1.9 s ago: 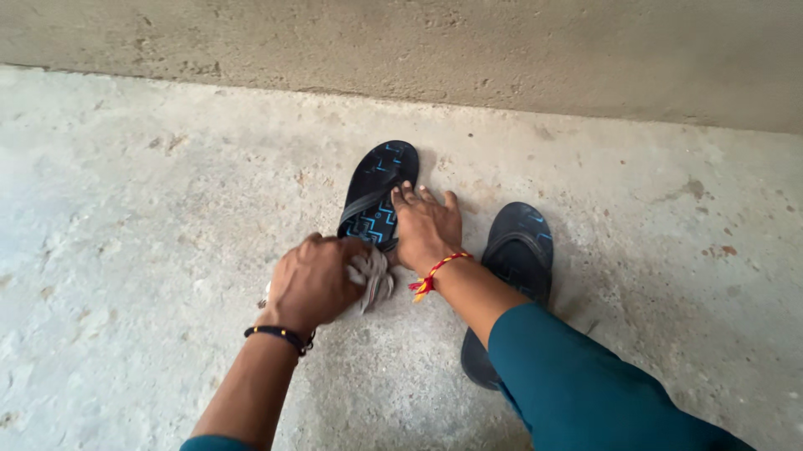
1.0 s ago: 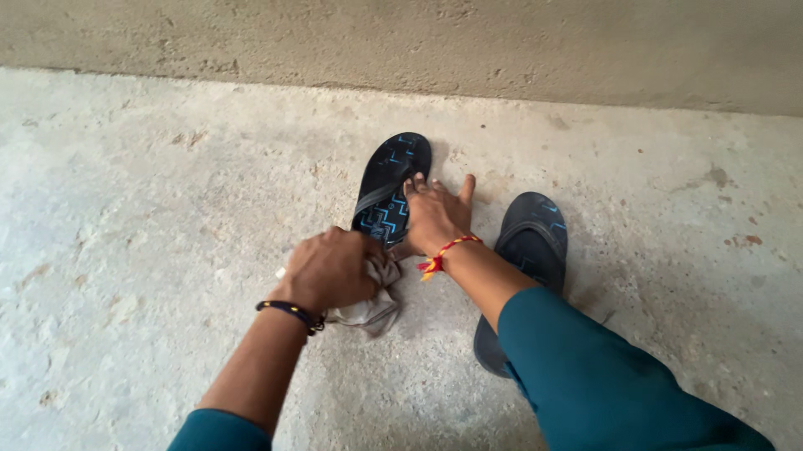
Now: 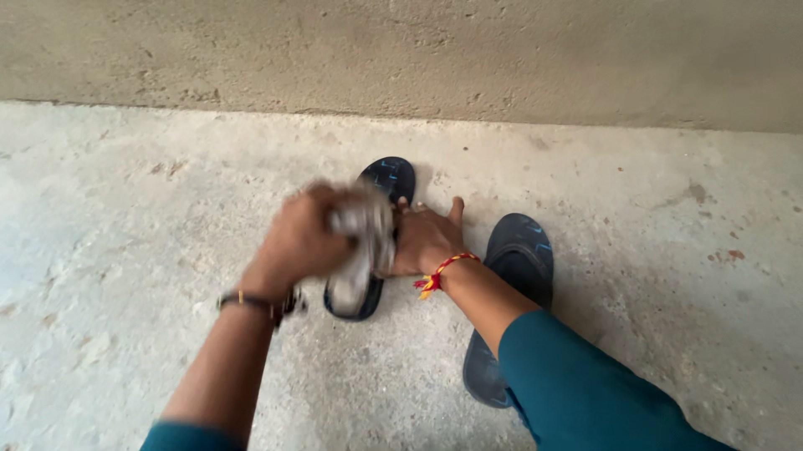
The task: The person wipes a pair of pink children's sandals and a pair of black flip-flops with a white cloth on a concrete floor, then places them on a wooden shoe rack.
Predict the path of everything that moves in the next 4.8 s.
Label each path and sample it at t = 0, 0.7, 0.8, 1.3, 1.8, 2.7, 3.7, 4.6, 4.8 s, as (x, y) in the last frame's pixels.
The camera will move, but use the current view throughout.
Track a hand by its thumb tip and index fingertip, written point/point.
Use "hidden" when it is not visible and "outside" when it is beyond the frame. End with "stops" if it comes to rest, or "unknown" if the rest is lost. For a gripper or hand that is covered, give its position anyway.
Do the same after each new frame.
white cloth: (361, 238) (355, 231) (343, 256) (391, 181) (390, 200) (337, 217) (316, 239) (403, 231) (397, 253)
black flip-flop with blue pattern: (374, 232) (372, 236) (372, 237) (376, 239) (377, 242) (358, 238) (356, 232) (410, 231) (409, 240)
left hand: (356, 235)/(357, 205) (362, 223)/(373, 211) (358, 240)/(371, 223) (397, 193)/(402, 158) (381, 218)/(389, 199) (340, 265)/(356, 226) (361, 276)/(359, 263) (395, 229)/(415, 204) (405, 257)/(422, 220)
right hand: (374, 279)/(391, 209) (371, 283)/(394, 200) (370, 284)/(394, 201) (370, 282)/(397, 212) (370, 283)/(401, 211) (369, 276)/(404, 182) (381, 267)/(377, 187) (399, 254)/(430, 181) (418, 290)/(427, 197)

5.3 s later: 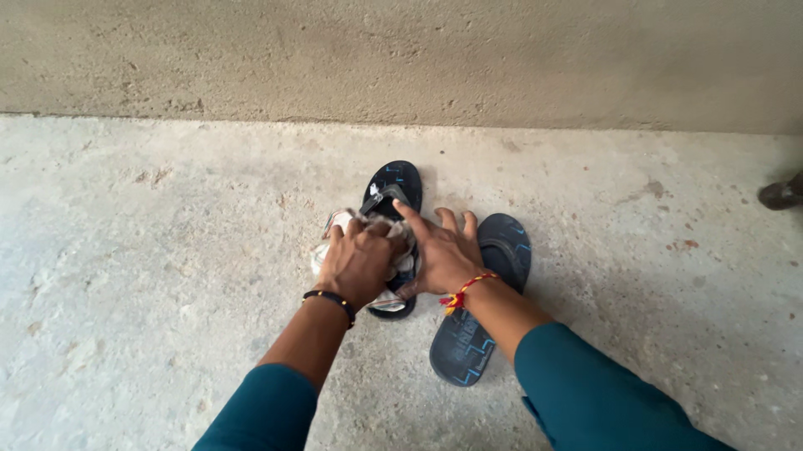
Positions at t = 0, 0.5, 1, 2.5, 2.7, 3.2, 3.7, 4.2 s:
white cloth: (370, 251) (338, 247) (385, 257) (393, 249) (392, 268) (394, 252) (440, 223) (469, 204)
black flip-flop with blue pattern: (394, 232) (394, 231) (412, 217) (397, 238) (393, 236) (379, 235) stops
black flip-flop with blue pattern: (479, 307) (479, 307) (479, 307) (479, 307) (479, 307) (477, 312) (469, 281) (457, 241)
left hand: (390, 263)/(404, 247) (384, 265)/(387, 253) (388, 243)/(395, 209) (389, 277)/(392, 230) (394, 297)/(397, 263) (387, 246)/(395, 225) (442, 234)/(426, 194) (453, 232)/(465, 173)
right hand: (401, 301)/(397, 202) (402, 305)/(396, 203) (393, 300)/(407, 198) (392, 312)/(408, 201) (400, 292)/(411, 196) (443, 285)/(459, 201) (476, 230)/(485, 206) (470, 243)/(483, 196)

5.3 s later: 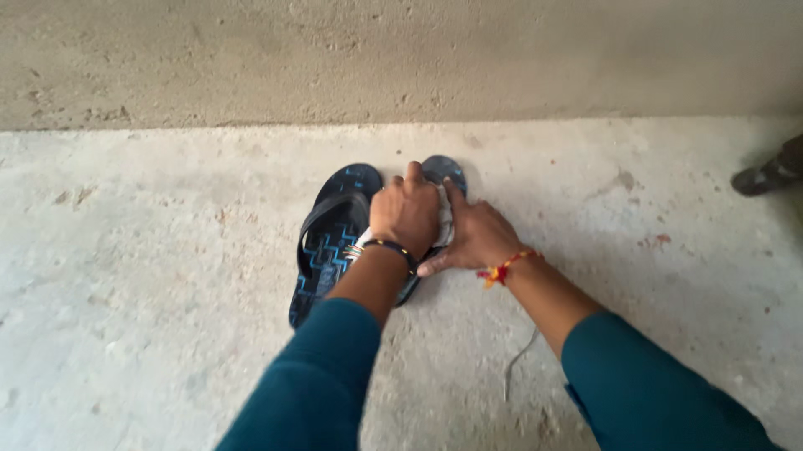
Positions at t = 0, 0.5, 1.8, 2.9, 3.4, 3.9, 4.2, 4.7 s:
white cloth: (434, 223) (420, 244) (426, 268) (453, 199) (417, 183) (462, 194) (435, 213) (472, 186)
black flip-flop with blue pattern: (424, 238) (425, 227) (420, 229) (433, 253) (440, 253) stops
left hand: (425, 210)/(424, 203) (428, 250)/(423, 230) (419, 283)/(423, 249) (445, 207)/(444, 188) (399, 147)/(402, 163) (453, 189)/(445, 174) (437, 195)/(423, 204) (472, 184)/(483, 162)
right hand: (426, 282)/(451, 177) (427, 273)/(449, 180) (455, 245)/(452, 187) (442, 267)/(461, 235) (445, 269)/(461, 210) (446, 269)/(467, 227) (447, 269)/(467, 224) (464, 258)/(471, 216)

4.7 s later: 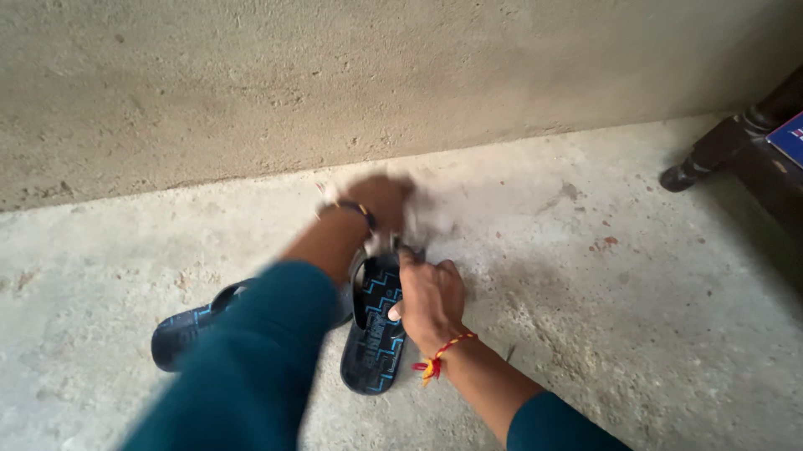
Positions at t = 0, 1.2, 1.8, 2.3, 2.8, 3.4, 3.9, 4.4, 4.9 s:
white cloth: (404, 225) (391, 244) (387, 231) (391, 244) (416, 246) (388, 255) (408, 232) (400, 250) (418, 240)
black flip-flop with blue pattern: (381, 304) (373, 294) stops
left hand: (403, 225)/(412, 200) (347, 255)/(325, 224) (381, 295)/(349, 232) (372, 293)/(333, 224) (386, 292)/(339, 229) (360, 288)/(351, 227) (380, 289)/(364, 239) (368, 282)/(358, 237) (380, 287)/(359, 241)
right hand: (404, 300)/(406, 256) (411, 259)/(413, 248) (399, 243)/(419, 201) (405, 260)/(418, 275) (431, 230)/(434, 238) (394, 262)/(407, 250) (420, 222)/(433, 193) (398, 258)/(427, 254) (419, 233)/(420, 229)

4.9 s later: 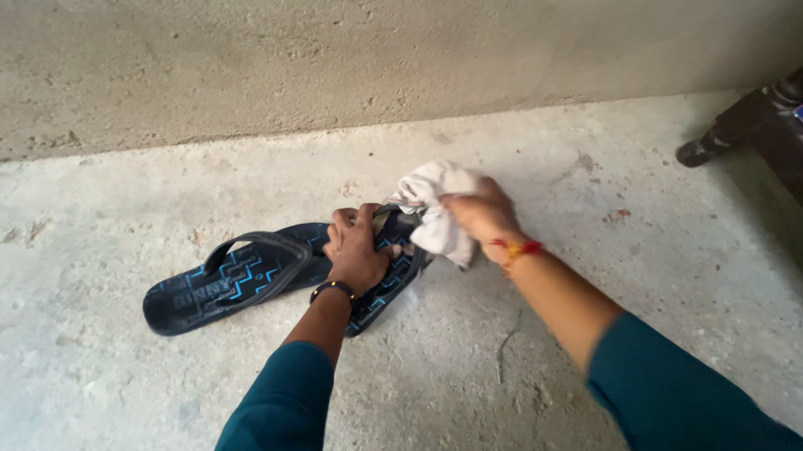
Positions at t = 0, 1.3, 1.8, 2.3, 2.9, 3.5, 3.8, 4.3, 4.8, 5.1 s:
white cloth: (439, 207) (423, 207) (426, 244) (422, 205) (430, 239) (417, 208) (435, 242) (420, 171) (392, 227) (396, 248)
black flip-flop with blue pattern: (391, 259) (391, 260) (390, 259) (391, 261) (388, 257) (392, 260) (390, 258) (375, 273) (385, 269) (383, 275)
left hand: (398, 253)/(378, 207) (399, 253)/(376, 211) (391, 256)/(374, 208) (398, 254)/(374, 209) (397, 251)/(370, 217) (397, 250)/(373, 220) (395, 251)/(370, 221) (441, 177)/(409, 106) (387, 251)/(390, 219) (388, 280)/(398, 250)
right hand: (441, 199)/(441, 196) (425, 217)/(450, 204) (428, 244)/(431, 254) (426, 212)/(449, 202) (430, 237)/(441, 243) (424, 232)/(438, 196) (426, 250)/(424, 246) (416, 118)/(398, 128) (397, 303)/(418, 198) (393, 309)/(421, 187)

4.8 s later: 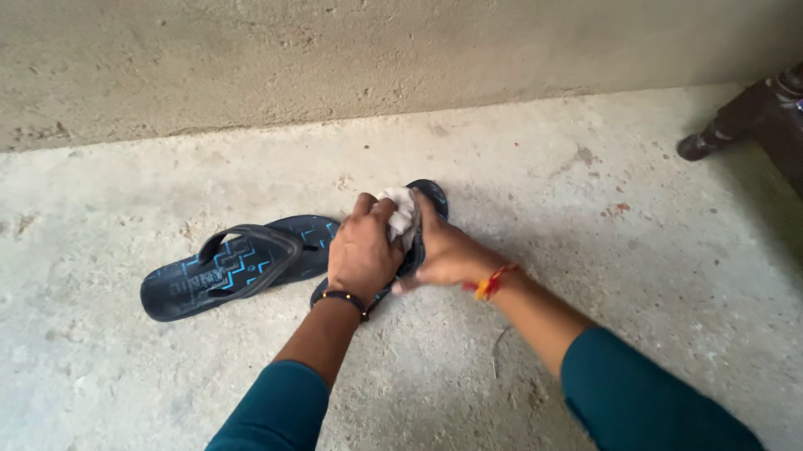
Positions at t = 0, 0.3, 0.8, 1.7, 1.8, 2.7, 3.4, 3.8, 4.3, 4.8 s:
white cloth: (398, 215) (401, 236) (368, 270) (363, 300) (351, 307) (315, 231) (399, 171) (631, 59) outside outside
black flip-flop with blue pattern: (241, 267) (241, 267) (241, 267) (241, 267) (241, 267) (283, 246) (411, 235) stops
left hand: (392, 239)/(396, 208) (392, 267)/(402, 239) (377, 258)/(361, 243) (384, 306)/(379, 268) (360, 314)/(365, 288) (323, 227)/(319, 209) (417, 167)/(386, 131) (702, 10)/outside outside outside
right hand: (400, 291)/(422, 189) (396, 296)/(426, 178) (403, 296)/(416, 194) (402, 291)/(415, 195) (398, 287)/(415, 193) (417, 236)/(425, 210) (443, 185)/(441, 128) (660, 120)/(671, 49) outside outside

